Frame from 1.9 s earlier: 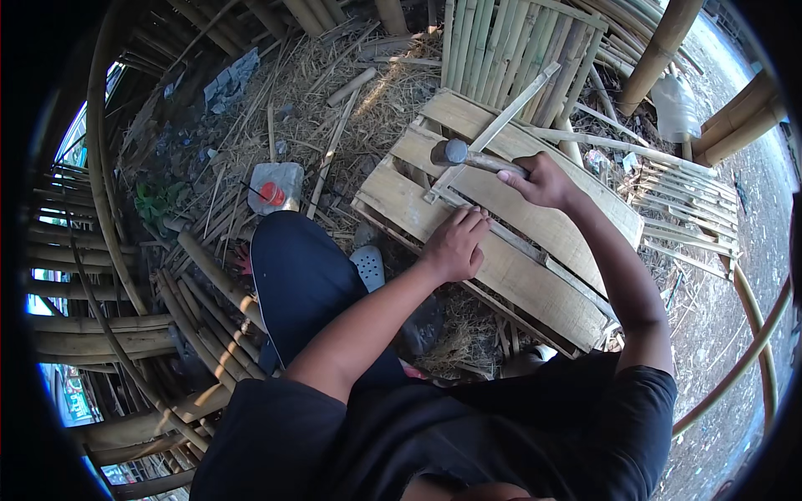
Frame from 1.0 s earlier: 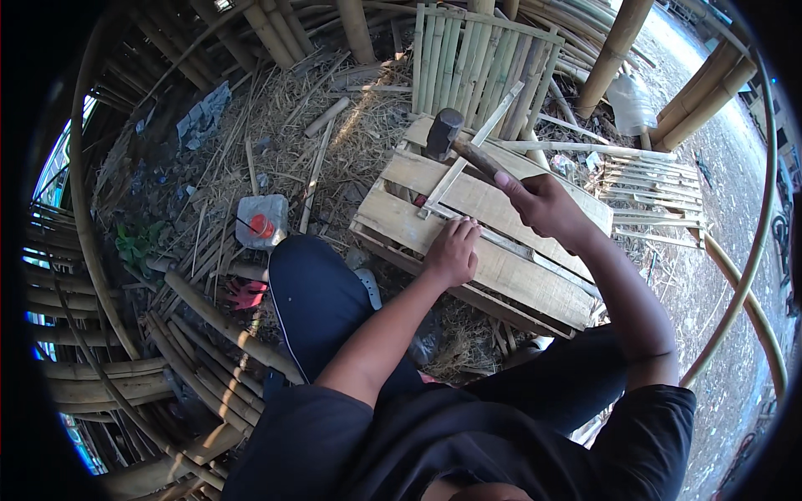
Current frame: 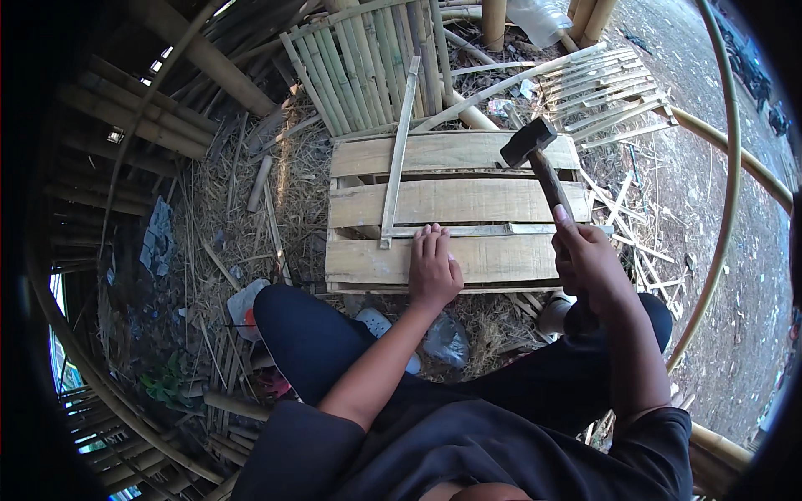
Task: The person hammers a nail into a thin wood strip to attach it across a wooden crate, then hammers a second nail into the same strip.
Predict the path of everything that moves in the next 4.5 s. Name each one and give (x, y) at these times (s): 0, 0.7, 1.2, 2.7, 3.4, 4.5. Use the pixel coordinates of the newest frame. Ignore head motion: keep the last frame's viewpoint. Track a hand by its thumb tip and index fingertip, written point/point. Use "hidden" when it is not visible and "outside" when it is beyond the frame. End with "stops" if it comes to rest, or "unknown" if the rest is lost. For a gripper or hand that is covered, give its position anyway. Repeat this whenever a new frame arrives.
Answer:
wooden-handled hammer: (549, 184) (496, 198) (474, 213) (507, 228) (490, 225) (487, 218)
left hand: (451, 257)/(445, 229) (365, 233)/(376, 196) (401, 246)/(405, 208) (396, 240)/(398, 231) (398, 236)/(394, 230) (397, 241)/(391, 223)
right hand: (556, 209)/(563, 251) (503, 230)/(523, 229) (487, 237)/(504, 236) (526, 235)/(532, 228) (506, 231)/(516, 230) (500, 230)/(511, 221)

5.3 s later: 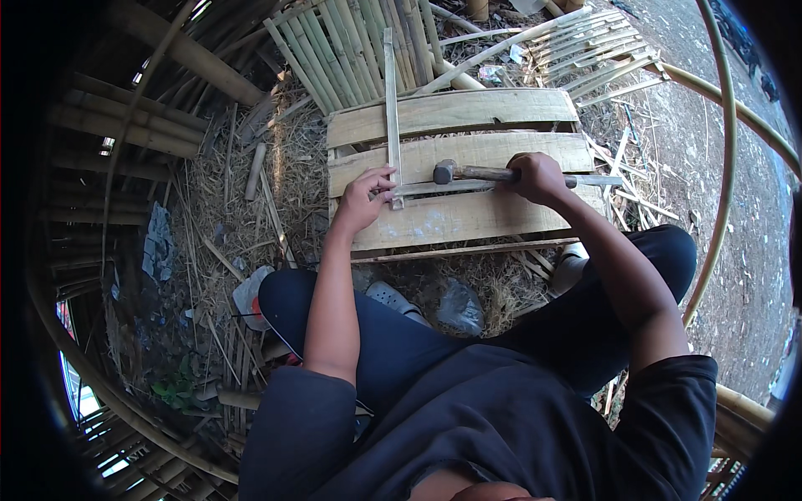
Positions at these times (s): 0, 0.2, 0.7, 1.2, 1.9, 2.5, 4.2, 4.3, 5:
wooden-handled hammer: (490, 174) (490, 174) (489, 174) (489, 175) (491, 177) (490, 179) (484, 176) (484, 176) (450, 167)
left hand: (390, 196)/(392, 187) (387, 195)/(393, 185) (381, 192)/(394, 183) (387, 197)/(392, 186) (387, 197)/(392, 186) (387, 198)/(391, 191) (470, 221)/(462, 186) (470, 221)/(461, 186) (478, 218)/(467, 190)
right hand: (503, 185)/(514, 177) (503, 183)/(515, 177) (502, 187)/(517, 180) (505, 185)/(517, 178) (504, 187)/(521, 180) (507, 186)/(517, 180) (500, 180)/(510, 176) (499, 180)/(509, 176) (459, 184)/(497, 183)

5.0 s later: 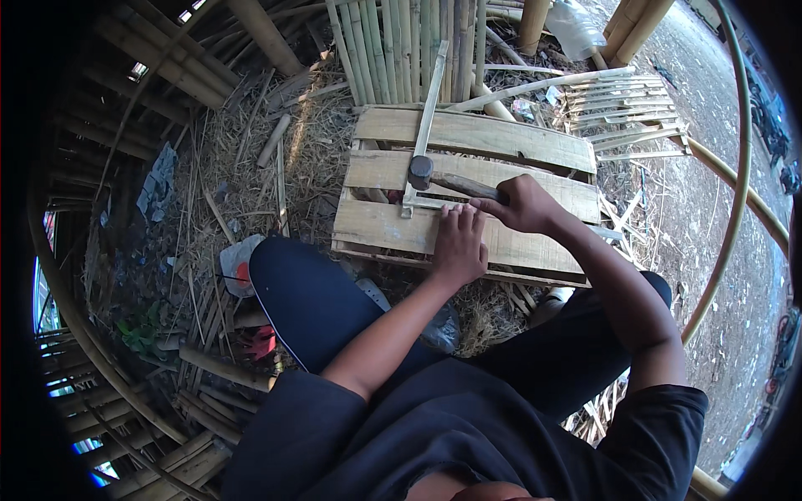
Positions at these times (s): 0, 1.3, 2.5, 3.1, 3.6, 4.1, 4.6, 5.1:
wooden-handled hammer: (469, 187) (457, 179) (485, 179) (498, 184) (504, 185) (500, 190) (500, 203) (519, 159)
thin grayish bamboo strip: (504, 213) (504, 213) (495, 204) (536, 212) (540, 213) (536, 216) (532, 221) (523, 217)
left hand: (481, 241)/(477, 212) (497, 245)/(486, 206) (390, 179)/(390, 184) (428, 184)/(419, 189) (425, 199)/(412, 177) (451, 215)/(439, 174) (449, 219)/(442, 197) (446, 213)/(443, 201)
right hand: (474, 205)/(508, 213) (469, 194)/(495, 183) (490, 208)/(510, 208) (491, 208)/(510, 201) (492, 202)/(513, 202) (487, 211)/(516, 207) (495, 219)/(522, 214) (517, 175)/(535, 179)

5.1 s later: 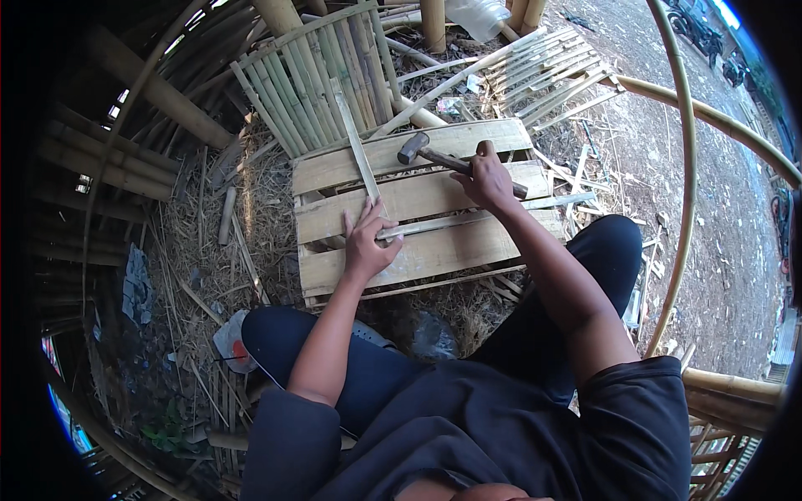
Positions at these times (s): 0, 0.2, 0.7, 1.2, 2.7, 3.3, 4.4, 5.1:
wooden-handled hammer: (451, 163) (455, 164) (462, 169) (462, 169) (462, 169) (461, 164) (479, 172) (464, 184)
thin pale bamboo strip: (360, 159) (358, 159) (360, 156) (366, 160) (364, 157) (366, 159) (373, 150) (375, 158)
left hand: (400, 238)/(394, 228) (398, 238)/(392, 228) (395, 241)/(389, 228) (388, 252)/(388, 222) (395, 250)/(393, 238) (391, 235)/(393, 222) (398, 241)/(398, 221) (382, 236)/(386, 224)
right hand: (457, 177)/(475, 175) (462, 174)/(479, 162) (555, 190)/(583, 207) (556, 190)/(568, 199) (462, 292)/(453, 280) (493, 195)/(500, 177) (486, 219)/(508, 231) (469, 223)/(487, 226)

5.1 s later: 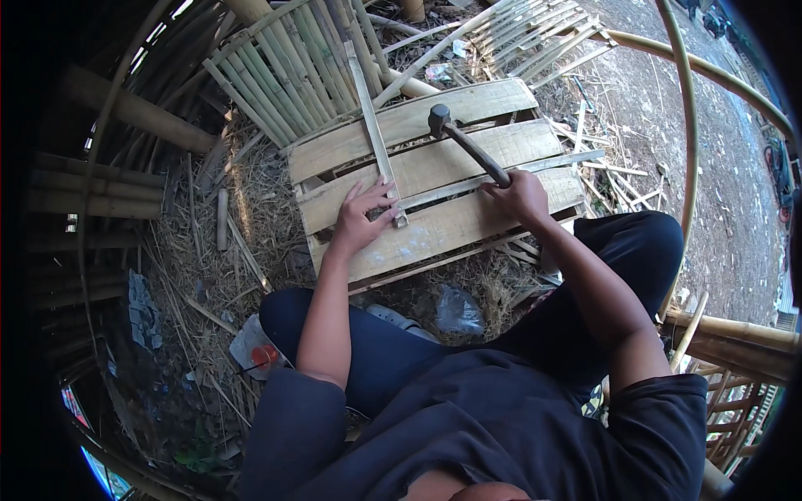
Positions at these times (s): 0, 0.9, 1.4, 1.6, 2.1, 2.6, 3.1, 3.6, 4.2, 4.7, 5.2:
wooden-handled hammer: (472, 149) (461, 178) (444, 210) (446, 209) (444, 213) (440, 208) (442, 199) (439, 205) (462, 183) (462, 174) (457, 174)
left hand: (394, 213)/(396, 200) (395, 214)/(392, 207) (395, 213)/(383, 211) (398, 214)/(387, 210) (394, 213)/(387, 209) (395, 212)/(388, 207) (393, 211)/(387, 207) (396, 215)/(390, 206) (397, 214)/(390, 209) (399, 198)/(388, 205) (417, 191)/(410, 176)
right hand: (482, 188)/(501, 190) (475, 209)/(497, 227) (465, 234)/(487, 249) (466, 233)/(488, 247) (467, 239)/(491, 249) (464, 232)/(490, 240) (465, 229)/(490, 239) (463, 231)/(488, 239) (481, 208)/(504, 230) (477, 196)/(498, 221) (470, 195)/(487, 219)

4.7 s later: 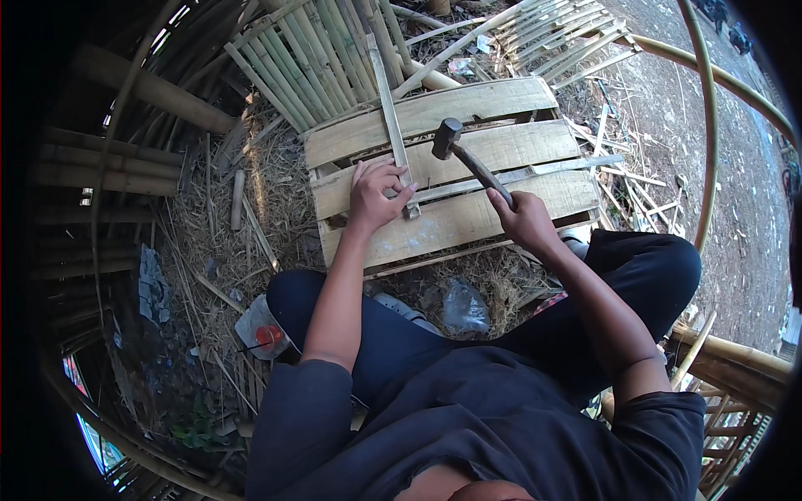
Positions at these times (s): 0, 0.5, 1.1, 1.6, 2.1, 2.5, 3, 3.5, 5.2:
wooden-handled hammer: (476, 169) (474, 169) (475, 167) (469, 169) (456, 189) (449, 187) (453, 189) (467, 207) (467, 207)
gray stone: hidden hidden hidden hidden hidden hidden hidden (361, 296) (414, 285)
left hand: (412, 189)/(401, 195) (430, 183)/(425, 167) (429, 175)/(423, 173) (396, 201)/(390, 189) (386, 213)/(384, 205) (382, 209)/(377, 198) (371, 203)/(371, 195) (248, 228)/(253, 211) (235, 241)/(239, 225)
right hand: (490, 192)/(510, 218) (483, 190)/(499, 216) (484, 187)/(498, 215) (479, 194)/(498, 198) (482, 209)/(485, 201) (473, 204)/(481, 195) (456, 215)/(478, 191) (414, 308)/(410, 299) (438, 312)/(399, 256)

